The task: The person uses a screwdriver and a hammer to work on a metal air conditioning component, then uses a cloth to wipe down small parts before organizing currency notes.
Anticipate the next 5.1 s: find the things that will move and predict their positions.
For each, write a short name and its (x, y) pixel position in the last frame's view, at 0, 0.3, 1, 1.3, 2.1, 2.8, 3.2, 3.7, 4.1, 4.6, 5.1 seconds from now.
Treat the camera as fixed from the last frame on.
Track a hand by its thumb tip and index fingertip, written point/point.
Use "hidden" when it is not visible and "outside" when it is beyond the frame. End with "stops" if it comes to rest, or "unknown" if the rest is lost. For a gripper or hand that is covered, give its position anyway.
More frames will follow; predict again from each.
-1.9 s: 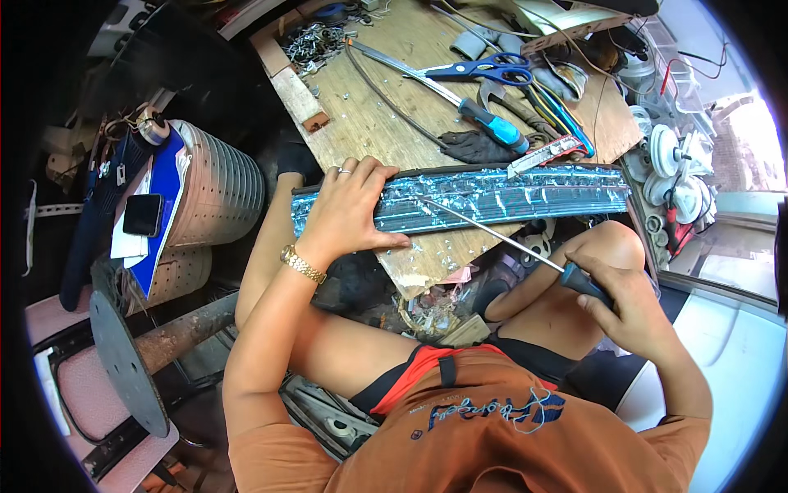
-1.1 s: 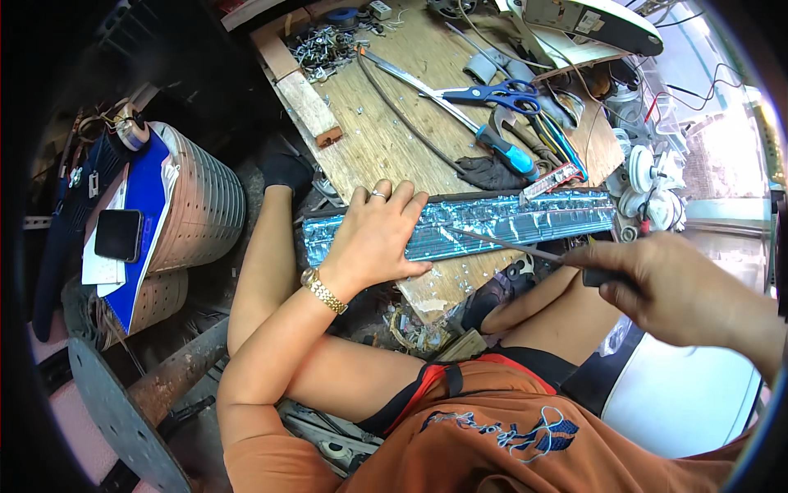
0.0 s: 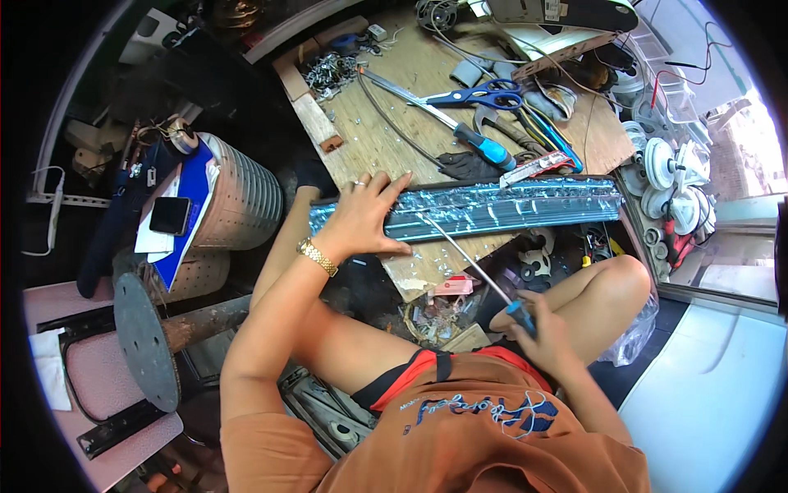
blue finned air conditioner coil: (470, 210) (470, 214) (456, 221) (445, 223) (446, 225) (468, 216) (459, 222) (443, 224) (442, 222) (447, 224) (451, 223)
screwdriver with black and blue handle: (492, 285) (532, 284) (495, 265) (481, 234) (490, 295) (449, 276) (485, 275) (441, 240) (421, 189) (465, 297) (447, 281)
left hand: (406, 250)/(410, 175) (354, 223)/(342, 185) (358, 209)/(354, 195) (361, 210)/(357, 201) (363, 217)/(367, 217) (360, 212)/(364, 213) (349, 209)/(356, 208) (358, 211)/(360, 203) (363, 212)/(365, 204) (365, 209)/(373, 209) (356, 206)/(366, 207)
right hand: (515, 326)/(520, 296) (571, 323)/(569, 287) (548, 294)/(526, 265) (539, 246)/(509, 224) (529, 343)/(511, 310) (464, 317)/(471, 291) (539, 318)/(529, 281) (510, 255)/(467, 231) (459, 158)/(462, 156) (501, 348)/(487, 323) (479, 328)/(472, 311)

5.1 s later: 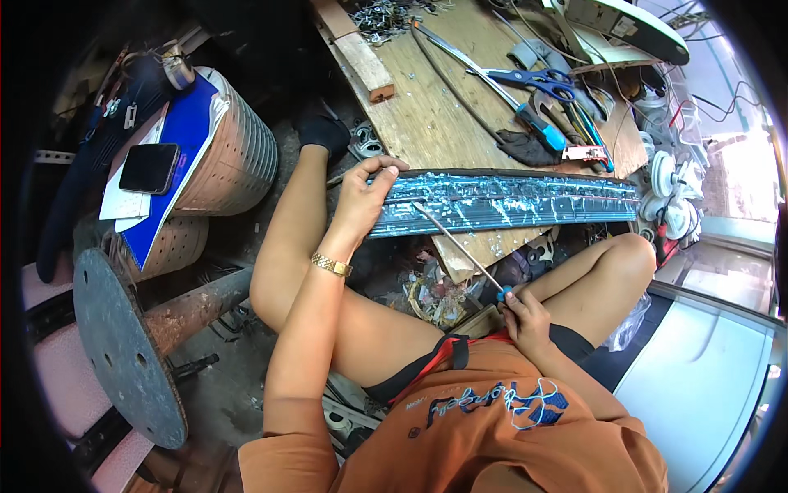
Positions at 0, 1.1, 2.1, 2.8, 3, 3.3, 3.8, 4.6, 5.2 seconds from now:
blue finned air conditioner coil: (507, 202) (505, 197) (519, 194) (525, 195) (523, 195) (524, 195) (523, 191) (519, 195) (512, 198)
screwdriver with black and blue handle: (474, 261) (524, 224) (501, 286) (452, 265) (443, 259) (453, 256) (445, 251) (525, 247) (487, 247)
left hand: (398, 169)/(407, 172) (387, 157)/(392, 160) (399, 168)/(396, 167) (385, 155)/(388, 162) (385, 157)/(386, 164) (395, 156)/(394, 161) (360, 154)/(383, 158) (379, 195)/(375, 172) (388, 194)/(392, 185)
right hand: (504, 311)/(504, 294) (584, 254)/(561, 230) (548, 350)/(517, 305) (490, 315)/(483, 283) (480, 307)/(476, 277) (478, 302)/(484, 273) (472, 302)/(482, 279) (557, 296)/(549, 258) (538, 305)/(516, 259)

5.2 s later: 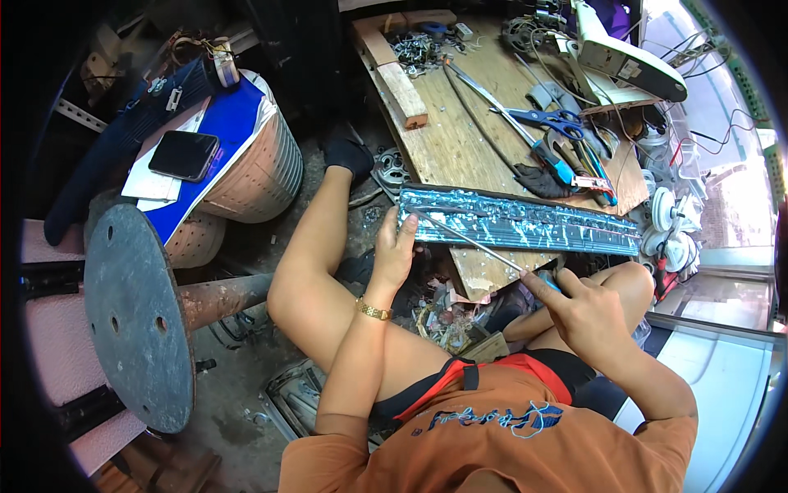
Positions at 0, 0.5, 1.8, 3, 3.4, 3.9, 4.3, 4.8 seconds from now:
screwdriver with black and blue handle: (505, 261) (500, 259) (466, 277) (493, 121) stops
yellow and black pliers: (589, 157) (589, 157) (589, 157) (589, 157) (588, 152) (588, 147) (588, 144) (615, 130)
red utility knife: (591, 182) (591, 182) (591, 182) (585, 183) (547, 135) stops
long screwdriver with bright blue handle: (593, 150) (593, 150) (593, 150) hidden hidden hidden (595, 161) (628, 153)
left hand: (412, 214)/(413, 208) (409, 214)/(411, 208) (396, 187)/(406, 183) (405, 220)/(398, 188) (412, 221)/(403, 191) (411, 233)/(405, 196) (411, 233)/(407, 207) (418, 230)/(412, 203)
right hand: (548, 319)/(529, 275) (545, 299)/(527, 274) (493, 321)/(490, 300) (583, 192)/(579, 171) (580, 157)/(580, 147) (581, 162)/(596, 139) (589, 165)/(596, 142) (636, 141)/(631, 134)

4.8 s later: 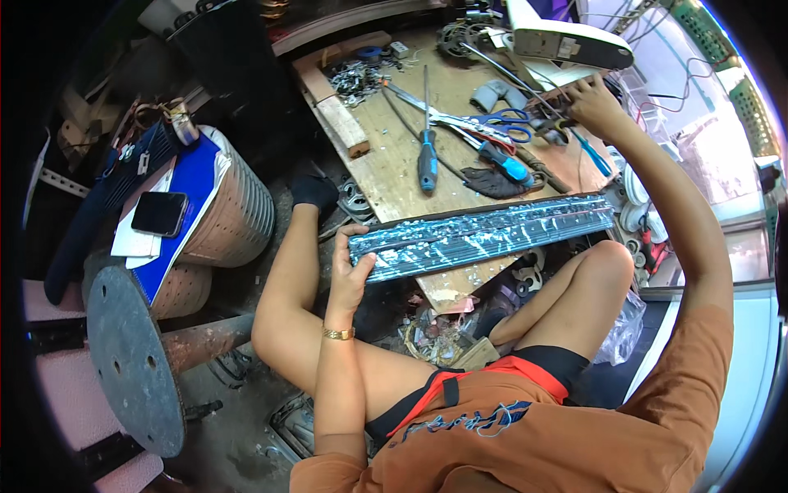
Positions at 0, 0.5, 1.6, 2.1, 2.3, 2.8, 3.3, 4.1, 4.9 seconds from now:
blue finned air conditioner coil: (483, 237) (499, 234) (472, 236) (471, 235) (469, 235) (473, 239) (483, 234) (494, 232) (505, 233)
yellow and black pliers: (560, 113) (554, 13) (445, 293) (431, 287) (421, 292) (412, 295) (417, 291) (444, 291) (428, 289)
long screwdriver with bright blue handle: (576, 133) (515, 141) stops
left hand: (373, 256)/(364, 232) (387, 249)/(380, 224) (372, 269)/(365, 229) (371, 270)/(365, 235) (370, 267)/(362, 237) (367, 262)/(358, 234) (364, 261)/(356, 231) (362, 234)/(361, 230) (372, 227)/(367, 231)
right hand: (583, 119)/(578, 114) (547, 21)/(542, 3) (463, 332)/(444, 317) (418, 300)/(418, 299) (409, 310)/(409, 307) (428, 327)/(422, 309) (443, 313)/(420, 300) stops

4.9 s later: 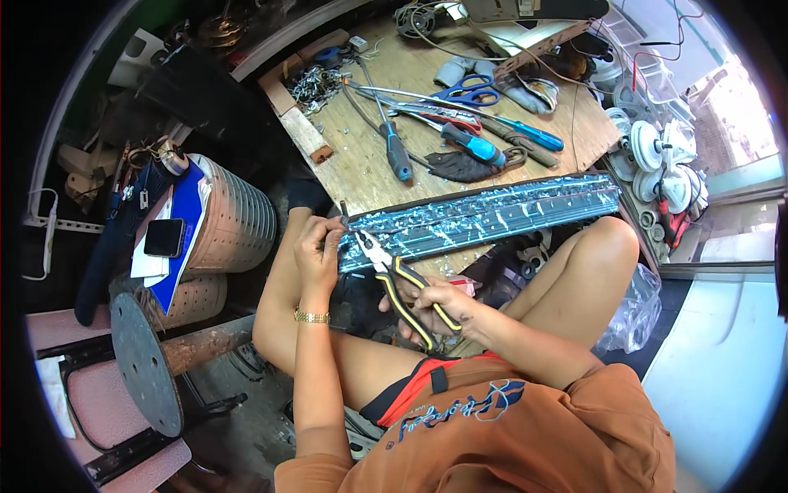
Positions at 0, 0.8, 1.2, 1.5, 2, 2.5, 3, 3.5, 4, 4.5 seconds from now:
blue finned air conditioner coil: (483, 218) (477, 227) (465, 226) (421, 241) (408, 225) (405, 225) (395, 229) (412, 225) (411, 229) (412, 233)
screwdriver with black and blue handle: (387, 127) (387, 127) (387, 127) (387, 127) (387, 127) (387, 127) (426, 120) (601, 232) (589, 182) (566, 135)
yellow and black pliers: (399, 283) (504, 102) (511, 102) stops
small saw with blue and black handle: (456, 134) (456, 134) (456, 134) (456, 134) (451, 136) (449, 118) stops
left hand: (341, 227)/(340, 231) (393, 289)/(354, 224) (400, 277)/(379, 223) (338, 300)/(313, 248) (332, 281)/(314, 225) (376, 251)/(347, 203) (413, 258)/(379, 204) (485, 231)/(465, 175) (484, 240)/(469, 180) (488, 242)/(475, 183)
right hand: (417, 305)/(389, 291) (512, 123)/(515, 105) (542, 125)/(541, 107) (590, 137)/(590, 126) (474, 152)/(477, 131) (448, 129)/(451, 104) (440, 136)/(431, 118) (643, 264)/(631, 229) (652, 195)/(620, 166) (620, 114)/(585, 101)

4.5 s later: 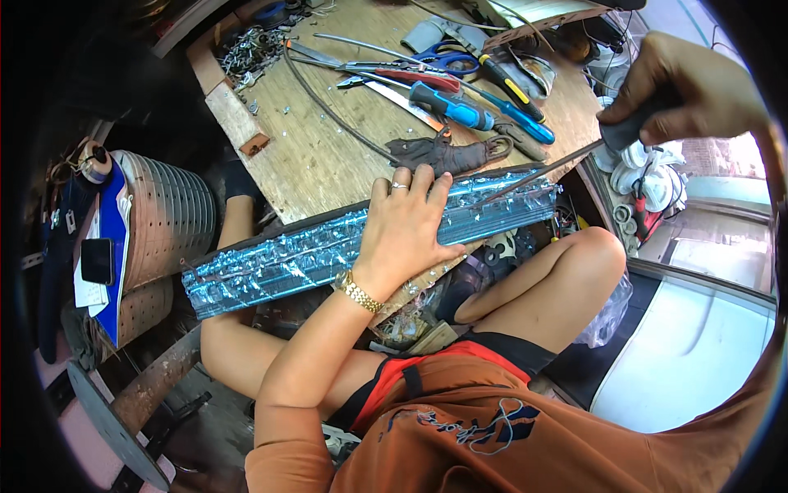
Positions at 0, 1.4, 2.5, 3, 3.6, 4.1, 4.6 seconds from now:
blue finned air conditioner coil: (367, 239) (390, 230) (392, 233) (371, 239) (383, 247) (396, 231) (402, 227)
screwdriver with black and blue handle: (585, 152) (509, 295) (603, 264) (603, 200) (564, 288) (534, 292) (494, 287)
left hand: (457, 249)/(446, 178) (439, 249)/(436, 178) (451, 258)/(437, 182) (455, 252)/(447, 185) (464, 258)/(455, 192) (457, 253)/(458, 183) (444, 253)/(451, 181)
right hand: (657, 144)/(615, 113) (526, 347)/(535, 327) (632, 302)/(629, 265) (667, 220)/(631, 183) (602, 339)/(599, 304) (552, 347)/(561, 313) (515, 323)/(522, 304)

